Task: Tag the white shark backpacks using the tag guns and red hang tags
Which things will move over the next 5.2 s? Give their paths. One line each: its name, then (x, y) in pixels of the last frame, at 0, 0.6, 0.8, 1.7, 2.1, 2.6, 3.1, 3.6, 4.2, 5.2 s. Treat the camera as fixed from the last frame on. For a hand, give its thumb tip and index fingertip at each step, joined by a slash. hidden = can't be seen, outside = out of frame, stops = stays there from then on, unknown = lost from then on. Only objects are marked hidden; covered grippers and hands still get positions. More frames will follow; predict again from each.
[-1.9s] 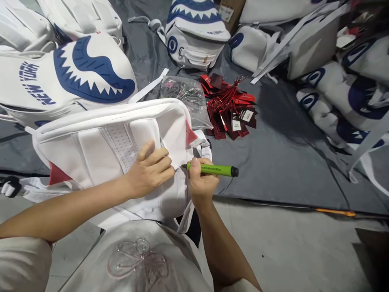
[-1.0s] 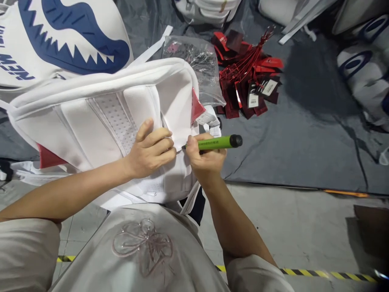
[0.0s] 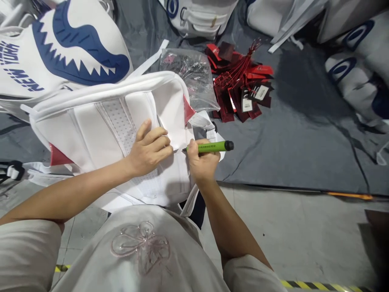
white shark backpack: (119, 142) (139, 172) (142, 240) (165, 197) (165, 182) (162, 174) (167, 176) (166, 176) (160, 176) (160, 177)
green pen-shaped tool: (210, 148) (219, 178) hidden (198, 198) (197, 145) (184, 140) (192, 150) (187, 152) (188, 154) (185, 155)
left hand: (166, 145)/(168, 151) (164, 144)/(160, 136) (189, 198)/(180, 185) (165, 149)/(191, 105) (166, 138)/(182, 104) (176, 134)/(199, 109) (171, 135)/(181, 102) (170, 133)/(181, 104) stops
right hand: (191, 139)/(188, 148) (201, 164)/(204, 156) unknown

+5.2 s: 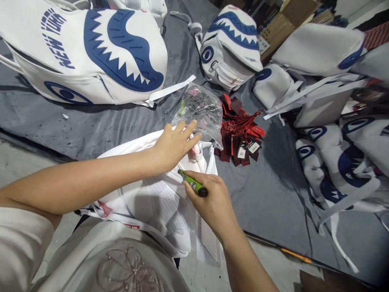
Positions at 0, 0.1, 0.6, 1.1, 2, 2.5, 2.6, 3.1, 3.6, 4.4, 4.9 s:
white shark backpack: (159, 195) (159, 196) (158, 215) (160, 207) (160, 206) (157, 205) (155, 204) (152, 200) (149, 194) (146, 189) (146, 192)
green pen-shaped tool: (193, 183) (194, 185) (170, 196) (152, 180) (151, 179) (148, 178) (145, 173) (144, 174) (144, 176) (147, 177) (141, 174)
left hand: (182, 155)/(200, 134) (182, 155)/(200, 135) (130, 168)/(144, 121) (130, 155)/(145, 117) (129, 152)/(149, 118) (128, 152)/(150, 118) (128, 152)/(150, 119) (129, 153)/(151, 119) (131, 153)/(152, 119) (135, 157)/(153, 117) (129, 152)/(150, 119)
right hand: (186, 181)/(182, 173) (185, 181)/(181, 173) (157, 194)/(153, 184) (145, 180)/(142, 168) (144, 178)/(142, 168) (140, 174)/(136, 164) (140, 174)/(136, 164) (136, 172)/(133, 162) (139, 174)/(134, 162) (140, 174)/(136, 163) (135, 170)/(131, 160)

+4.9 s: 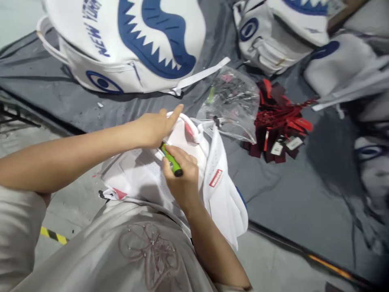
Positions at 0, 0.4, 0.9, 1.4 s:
green pen-shaped tool: (172, 161) (278, 157) (250, 138) (233, 127)
right hand: (166, 157)/(162, 147) (262, 148)/(264, 130) (216, 121)/(213, 117) (236, 131)/(228, 122)

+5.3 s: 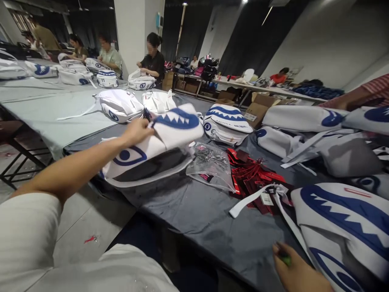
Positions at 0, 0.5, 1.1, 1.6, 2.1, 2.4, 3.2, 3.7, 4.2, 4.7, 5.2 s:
white shark backpack: (152, 146) (156, 204) (169, 211) (166, 204) (169, 206) (171, 184) (168, 189) stops
green pen-shaped tool: (284, 258) (252, 215) (223, 239) (210, 253) (209, 247) (245, 250) (228, 223) (224, 221) (224, 221) (223, 219) (225, 216)
left hand: (150, 132)/(145, 133) (131, 176)/(135, 160) (184, 257)/(190, 238) (208, 212)/(199, 201) (202, 186)/(197, 173) (200, 209)/(198, 197) (195, 207)/(200, 196) (192, 228)/(189, 222) (196, 204)/(194, 199) stops
right hand: (268, 239)/(267, 238) (241, 206)/(237, 191) (214, 233)/(222, 234) (211, 243)/(210, 244) (211, 237)/(208, 242) (245, 233)/(232, 220) (216, 208)/(214, 212) (212, 207)/(211, 212) stops

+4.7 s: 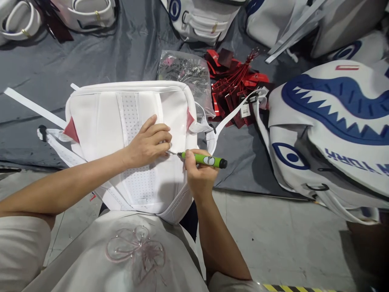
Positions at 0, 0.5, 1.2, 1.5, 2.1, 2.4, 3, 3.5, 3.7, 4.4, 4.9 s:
white shark backpack: (132, 148) (132, 145) (134, 154) (135, 162) (126, 207) (151, 234) (155, 205) (157, 188) (157, 184) (158, 180) (152, 177)
green pen-shaped tool: (204, 160) (206, 155) (203, 158) (199, 158) (223, 239) (189, 238) (167, 205) (185, 181) (184, 149) (189, 156) (182, 161)
left hand: (171, 151)/(164, 149) (171, 153)/(165, 148) (170, 152)/(166, 149) (169, 149)/(166, 148) (160, 187)/(146, 180) (155, 199)/(145, 191) (158, 149)/(177, 104) (160, 148)/(180, 110) (167, 147)/(175, 102) (167, 142)/(183, 103) (173, 146)/(178, 105)
right hand: (189, 151)/(187, 156) (189, 148)/(187, 155) (187, 150)/(185, 156) (185, 150)/(184, 155) (192, 206)/(216, 214) (175, 205)/(163, 218) (161, 189)/(152, 188) (175, 167)/(176, 156) (167, 152)/(183, 130) (177, 157)/(180, 138) (171, 164)/(167, 157)

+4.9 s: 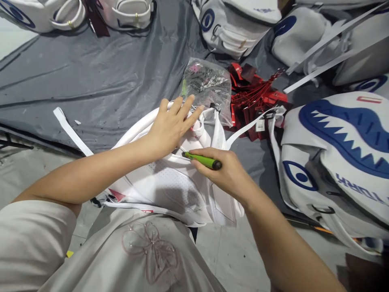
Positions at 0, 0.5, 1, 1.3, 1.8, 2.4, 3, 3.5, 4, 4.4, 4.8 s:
white shark backpack: (170, 170) (168, 171) (167, 173) (168, 172) (164, 171) (183, 188) (184, 188) (181, 182) (176, 177) (175, 171) (174, 170)
green pen-shaped tool: (202, 160) (196, 165) (195, 164) (193, 163) (193, 164) (169, 161) (179, 163) (177, 157) stops
left hand: (194, 146)/(207, 109) (184, 137)/(199, 108) (179, 133)/(198, 109) (179, 133)/(198, 109) (183, 142)/(200, 109) (152, 144)/(177, 98) (154, 135)/(182, 103) (154, 134)/(181, 101) (155, 134)/(182, 100) (158, 137)/(184, 99) (158, 137)/(183, 99)
right hand: (192, 161)/(187, 154) (189, 163)/(182, 155) (186, 163)/(181, 154) (186, 163)/(181, 154) (185, 162)/(181, 155) (163, 162)/(159, 151) (174, 162)/(169, 151) (169, 154)/(167, 145) (169, 153)/(167, 145) (167, 151)/(166, 143) (167, 152)/(165, 143)

